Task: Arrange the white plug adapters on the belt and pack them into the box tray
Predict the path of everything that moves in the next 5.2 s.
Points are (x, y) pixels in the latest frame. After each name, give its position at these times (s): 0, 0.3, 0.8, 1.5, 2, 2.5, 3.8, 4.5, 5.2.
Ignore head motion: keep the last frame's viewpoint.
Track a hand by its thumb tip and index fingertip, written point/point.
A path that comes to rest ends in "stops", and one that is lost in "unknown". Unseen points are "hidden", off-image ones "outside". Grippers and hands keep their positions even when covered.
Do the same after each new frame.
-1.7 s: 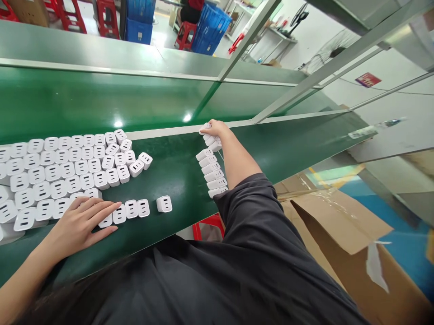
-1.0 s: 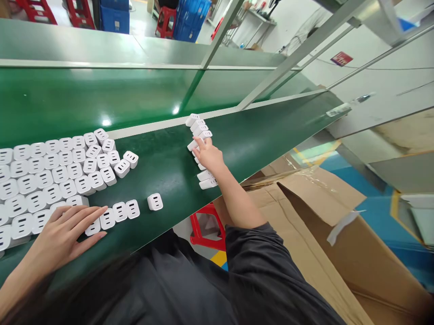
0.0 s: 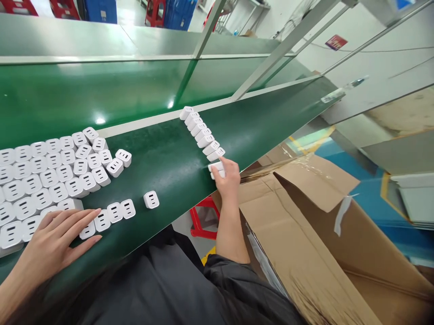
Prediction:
group of four white plug adapters: (108, 218) (108, 218) (108, 218) (109, 218) (110, 219) (111, 219) (131, 219) (112, 232) (112, 230)
single white plug adapter: (151, 200) (151, 200) (151, 200) (143, 205) (144, 207) (144, 207) (148, 209) (136, 215) (137, 214)
left hand: (94, 231)/(100, 210) (96, 231)/(102, 209) (106, 235)/(104, 208) (104, 233)/(105, 207) (102, 241)/(104, 206) (102, 235)/(104, 207) (131, 231)/(125, 206) (122, 251)/(107, 214) (118, 247)/(108, 217)
right hand: (212, 166)/(217, 156) (215, 161)/(228, 146) (152, 213)/(147, 185) (137, 216)/(130, 199) (135, 222)/(126, 196) (133, 219)/(126, 202) (144, 219)/(133, 207) (135, 230)/(121, 208) (137, 226)/(124, 208)

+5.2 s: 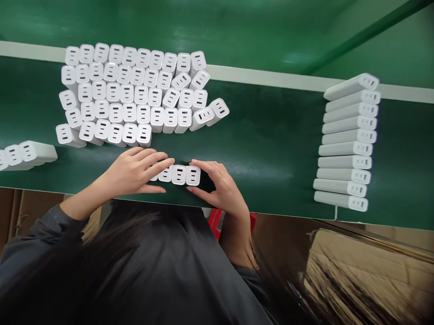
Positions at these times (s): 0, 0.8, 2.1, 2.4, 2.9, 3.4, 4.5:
group of four white plug adapters: (168, 173) (184, 169) (54, 300) (55, 304) (59, 289) (66, 204) (95, 190)
single white plug adapter: (193, 175) (194, 176) (129, 228) (112, 235) (98, 235) (85, 185) hidden
left hand: (167, 191)/(172, 160) (178, 186)/(178, 161) (93, 226)/(109, 218) (89, 238)/(100, 225) (83, 245)/(94, 230) (91, 211)/(93, 209) (104, 207)/(105, 203)
right hand: (189, 185)/(190, 161) (188, 182)/(188, 163) (126, 235)/(106, 221) (116, 238)/(92, 238) (104, 238)/(89, 241) (88, 185)/(81, 187) (110, 181)/(114, 182)

